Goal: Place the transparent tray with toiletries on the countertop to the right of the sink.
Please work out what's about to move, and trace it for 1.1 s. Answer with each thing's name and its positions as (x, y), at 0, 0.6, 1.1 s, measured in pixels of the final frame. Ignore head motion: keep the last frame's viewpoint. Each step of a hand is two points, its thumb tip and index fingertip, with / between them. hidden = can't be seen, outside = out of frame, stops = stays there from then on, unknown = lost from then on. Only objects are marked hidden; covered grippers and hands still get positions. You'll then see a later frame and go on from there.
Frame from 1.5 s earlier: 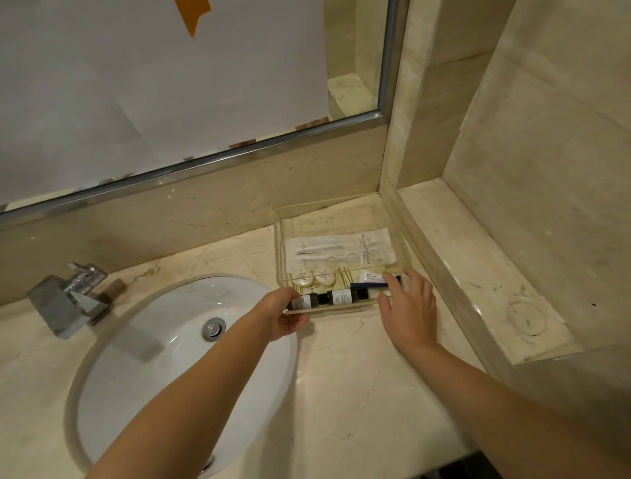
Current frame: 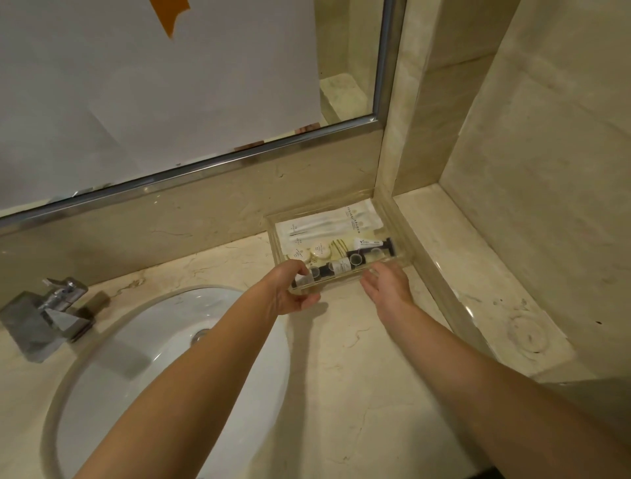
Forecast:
left hand: (309, 279)/(311, 276) (314, 268)/(316, 273) (295, 288)/(303, 290)
right hand: (370, 266)/(376, 258) (349, 268)/(386, 254) (343, 285)/(362, 266)

